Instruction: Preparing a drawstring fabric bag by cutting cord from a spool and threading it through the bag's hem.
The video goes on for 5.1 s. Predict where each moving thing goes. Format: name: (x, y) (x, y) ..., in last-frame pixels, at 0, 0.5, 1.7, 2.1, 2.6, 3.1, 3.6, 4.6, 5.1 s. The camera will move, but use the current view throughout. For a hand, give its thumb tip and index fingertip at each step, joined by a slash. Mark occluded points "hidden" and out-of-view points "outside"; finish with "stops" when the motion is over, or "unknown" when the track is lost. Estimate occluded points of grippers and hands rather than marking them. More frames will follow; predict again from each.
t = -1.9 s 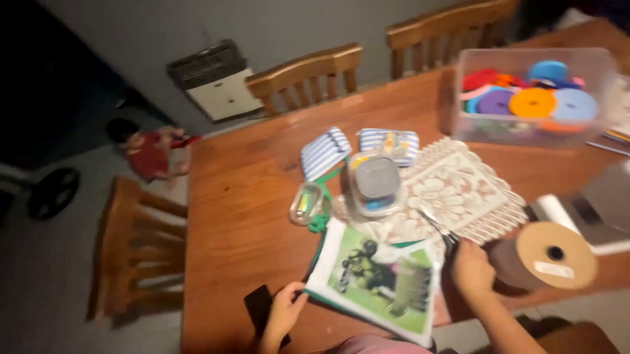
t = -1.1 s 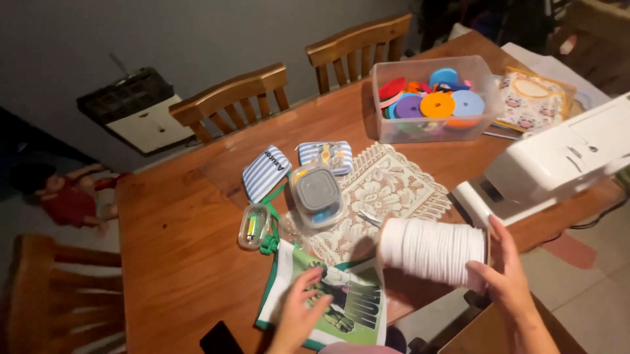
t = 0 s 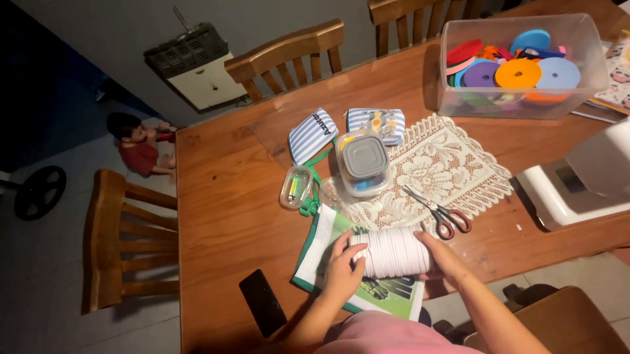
large spool of white cord: (391, 253) (394, 240) (401, 231) (402, 231) (400, 234) (399, 236) (389, 246) (275, 274) (245, 254)
left hand: (362, 258)/(367, 247) (375, 246)/(374, 242) (384, 250)/(384, 253) (381, 248)/(382, 250) (378, 246)/(379, 249) (377, 257)/(376, 257) (387, 285)/(348, 241) (225, 293)/(238, 263) (260, 263)/(230, 225)
right hand: (416, 233)/(414, 242) (413, 218)/(415, 228) (392, 259)/(393, 254) (389, 256)/(390, 253) (416, 241)/(414, 242) (465, 211)/(467, 215) (401, 238)/(408, 214) (361, 236)/(362, 247) (376, 223)/(380, 236)

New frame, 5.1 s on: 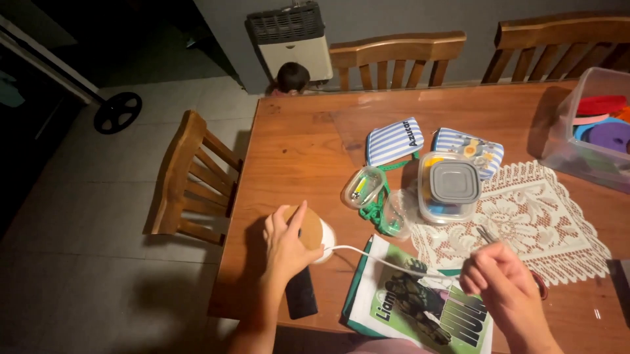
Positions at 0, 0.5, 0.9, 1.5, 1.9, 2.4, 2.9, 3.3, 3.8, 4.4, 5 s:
large spool of white cord: (311, 235) (307, 222) stops
green and white Hulk fabric bag: (418, 303) (418, 303) (418, 303) (415, 302) (399, 315) (372, 288) outside outside (398, 303) (393, 304) (394, 284)
length of white cord: (384, 262) (370, 256) (366, 272) (387, 221) (385, 220) (396, 228) (403, 269) (415, 283) (380, 239) (476, 230) (457, 258)
left hand: (322, 249)/(306, 203) (351, 225)/(310, 183) (284, 249)/(295, 251) (366, 314)/(347, 289) (366, 328)/(366, 328) (309, 319)/(300, 321) outside outside (354, 253)/(351, 251) (351, 246)/(348, 250) (381, 294)/(386, 281)
right hand: (479, 256)/(480, 272) (489, 314)/(480, 314) (494, 289)/(484, 288) (431, 273)/(432, 270) (398, 294)/(398, 291) (458, 278)/(443, 270) outside outside (453, 264)/(454, 264) (617, 195)/(616, 178) (381, 292)/(389, 291)

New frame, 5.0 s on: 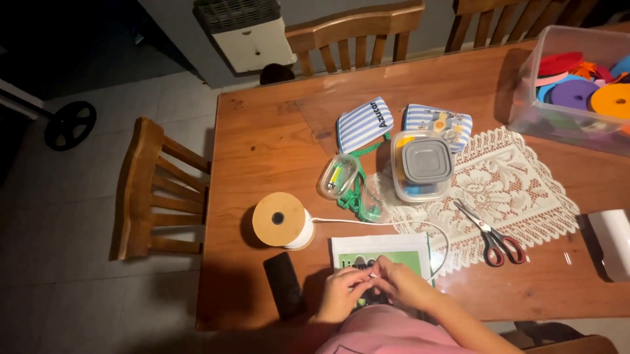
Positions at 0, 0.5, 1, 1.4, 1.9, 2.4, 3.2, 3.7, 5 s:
length of white cord: (441, 236) (363, 256) (379, 246) (380, 246) (379, 245) (378, 241) (384, 226) (208, 233) (228, 285)
left hand: (370, 284)/(373, 270) (332, 259)/(334, 259) (322, 250)/(325, 249) (318, 249)/(320, 249) (317, 249)/(318, 249) (318, 250)/(317, 252) (383, 232)/(388, 248) (130, 240)/(139, 237) outside
right hand: (370, 281)/(378, 279) (391, 260)/(385, 257) (432, 246)/(431, 238) (438, 246)/(435, 240) (437, 246)/(435, 242) (441, 237)/(442, 232) (386, 251)/(382, 214) (363, 250)/(356, 241) (279, 251)/(260, 244)

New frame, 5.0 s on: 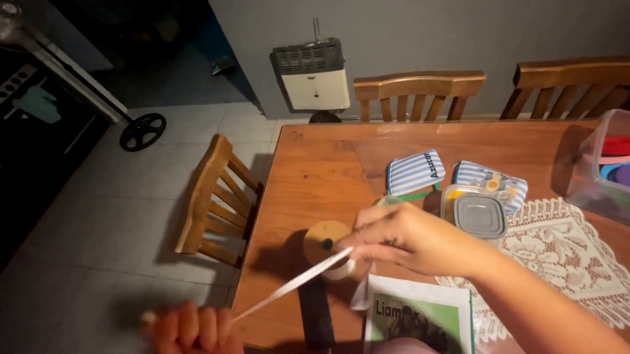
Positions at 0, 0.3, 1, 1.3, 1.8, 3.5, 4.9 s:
scissors with red and black handles: (538, 306) (538, 306) (538, 306) (538, 306) (538, 306) (434, 273) hidden
length of white cord: (295, 283) (339, 299) (378, 280) (375, 271) (385, 273) (419, 233) (370, 292)
left hand: (163, 326)/(183, 347) (313, 290)/(325, 252) (373, 288)/(378, 298) (370, 279)/(378, 273) (384, 279)/(388, 299) (411, 241)/(413, 238) (366, 247)/(373, 265)
right hand: (352, 259)/(334, 251) (341, 295)/(342, 295) (386, 283)/(381, 283) (379, 277)/(381, 278) (395, 274)/(394, 275) (452, 311)/(426, 298) unknown

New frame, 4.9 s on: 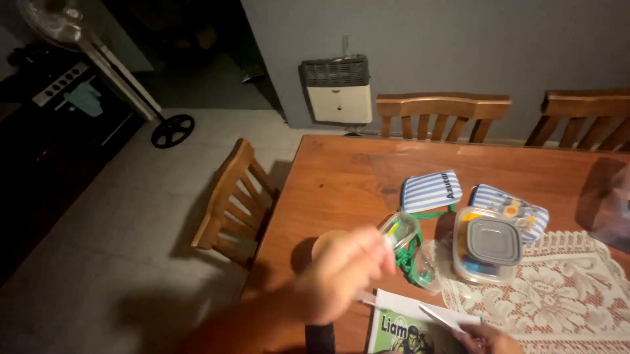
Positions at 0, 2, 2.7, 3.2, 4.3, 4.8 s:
scissors with red and black handles: hidden (476, 340) (476, 340) (461, 331) (454, 311) (414, 279)
length of white cord: (379, 295) (518, 353) outside (479, 335) (427, 315) (419, 312)
left hand: (379, 252)/(384, 270) (427, 302)/(425, 304) (416, 301)/(425, 303) (393, 290)/(401, 301) (391, 266)/(397, 279) (383, 268)/(388, 281)

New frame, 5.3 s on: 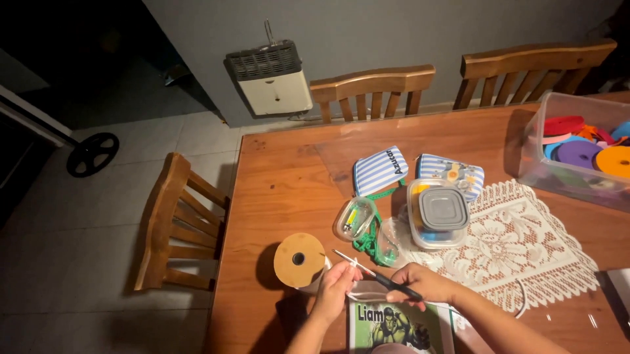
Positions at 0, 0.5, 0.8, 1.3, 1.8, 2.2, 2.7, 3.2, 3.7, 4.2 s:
large spool of white cord: (301, 263) (301, 263) (298, 237) (290, 225) stops
scissors with red and black handles: (384, 279) (528, 264) (521, 267) stops
length of white cord: (379, 298) (404, 309) (406, 306) (403, 302) (374, 304) (348, 307) (391, 302) (387, 324) (395, 324) (394, 325)
length of white cord: hidden (483, 319) (490, 318) (497, 313) (464, 316) (537, 278) (518, 227) stops
left hand: (351, 267)/(358, 279) (329, 295)/(334, 299) (322, 262)/(328, 261) (362, 270)/(370, 272) (371, 275)/(380, 272) (333, 264)/(342, 263) (396, 292)/(403, 289) (354, 226)/(356, 222) (353, 217)/(353, 216) (350, 214)/(356, 206)
right hand: (387, 299)/(403, 301) (518, 283)/(539, 283) (525, 283)/(539, 277) (431, 293)/(428, 287) (399, 289)/(392, 290) (606, 199)/(591, 196) (402, 303)/(394, 283) (404, 315)/(402, 304) (435, 344)/(426, 332) (437, 343)/(429, 332)

